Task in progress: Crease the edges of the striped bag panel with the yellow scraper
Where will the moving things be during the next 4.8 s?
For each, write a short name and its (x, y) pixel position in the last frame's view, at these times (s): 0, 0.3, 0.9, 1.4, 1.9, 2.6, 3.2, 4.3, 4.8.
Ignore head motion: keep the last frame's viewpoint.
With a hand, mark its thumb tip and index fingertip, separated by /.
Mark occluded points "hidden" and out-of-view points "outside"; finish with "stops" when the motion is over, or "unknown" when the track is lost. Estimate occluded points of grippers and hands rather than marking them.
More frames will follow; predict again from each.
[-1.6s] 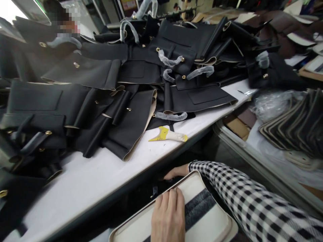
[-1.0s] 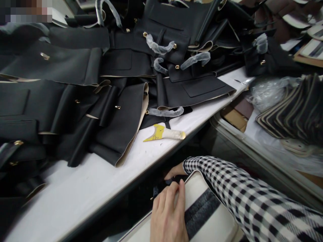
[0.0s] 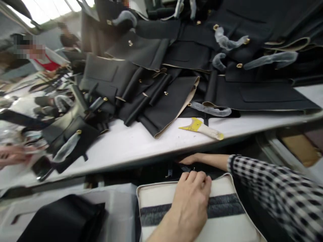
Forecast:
black bag with white striped panel: (188, 210) (189, 219) (182, 222) (182, 218) (178, 223) (167, 231) (164, 232) (171, 218) (174, 222)
left hand: (204, 195)/(211, 181) (152, 195)/(162, 177) (142, 202)/(148, 189) (146, 196)/(154, 188) (142, 201)/(149, 190) (136, 207)/(144, 195) (133, 209)/(143, 196) (144, 188)/(148, 190) unknown

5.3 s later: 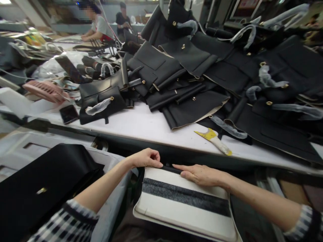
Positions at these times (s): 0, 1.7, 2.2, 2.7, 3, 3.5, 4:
black bag with white striped panel: (184, 197) (185, 202) (186, 200) (187, 203) (188, 204) (189, 203) (188, 200)
left hand: (162, 164)/(157, 163) (215, 236)/(208, 241) (213, 229)/(207, 236) (214, 232)/(209, 238) (215, 232)/(209, 237) (179, 233)/(177, 237) (160, 225)/(159, 228)

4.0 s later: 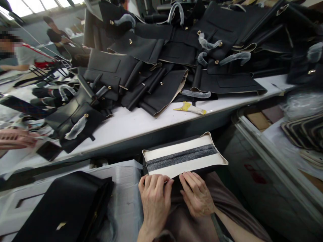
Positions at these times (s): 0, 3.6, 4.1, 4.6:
black bag with white striped panel: (183, 156) (191, 154) stops
left hand: (169, 181)/(169, 184) (262, 150)/(242, 157) (251, 152)/(229, 157) (240, 158)/(230, 161)

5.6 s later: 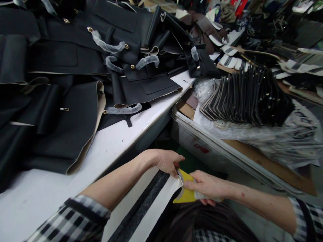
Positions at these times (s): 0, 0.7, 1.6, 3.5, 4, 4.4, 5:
black bag with white striped panel: (141, 205) (142, 198) (133, 213) (142, 206) (145, 201) (145, 205) (140, 208)
yellow scraper: (193, 192) (185, 191) (174, 197) (149, 154) (155, 150) (160, 147) (167, 142)
left hand: (177, 181)/(185, 158) (170, 178)/(181, 167) (170, 156)/(171, 149) (151, 161)/(158, 160) (152, 160)/(155, 168) (154, 164)/(156, 170) (156, 164)/(146, 149)
right hand: (183, 183)/(189, 194) (176, 181)/(182, 194) (169, 183)/(173, 210) (153, 155)/(148, 162) unknown

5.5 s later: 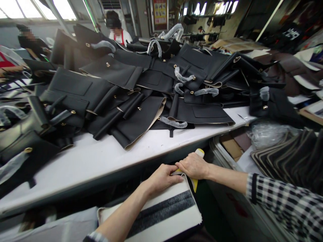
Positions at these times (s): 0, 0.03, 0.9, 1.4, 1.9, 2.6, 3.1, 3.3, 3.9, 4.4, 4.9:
yellow scraper: (195, 168) (195, 168) (196, 170) (198, 173) (198, 181) (198, 195) (204, 192) (203, 189) (211, 184) (208, 177) (205, 175)
left hand: (183, 180)/(180, 180) (183, 180)/(179, 180) (182, 178)/(176, 183) (183, 177)/(179, 183) (183, 179)/(179, 183) (182, 176)/(184, 179) (181, 180)/(185, 175) stops
right hand: (179, 167)/(182, 168) (179, 167)/(182, 168) (178, 168)/(185, 170) (179, 169)/(185, 173) (180, 169)/(189, 178) (184, 177)/(190, 184) (196, 170)/(201, 191) (194, 169)/(192, 180) (202, 181)/(203, 188) (199, 181)/(206, 189) (197, 180)/(205, 186)

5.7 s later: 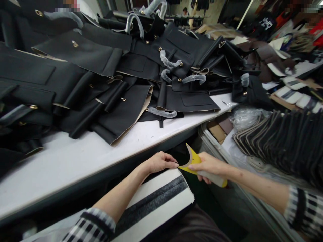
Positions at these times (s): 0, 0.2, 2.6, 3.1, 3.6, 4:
black bag with white striped panel: (152, 200) (153, 201) hidden (128, 217) (117, 226) (107, 234)
yellow scraper: (200, 167) (199, 173) (100, 191) (84, 198) (82, 203) (84, 201)
right hand: (188, 167)/(193, 172) (189, 172)/(193, 176) (78, 198)/(98, 189) (53, 225)/(81, 202) (54, 232)/(81, 206) (54, 230)/(82, 206)

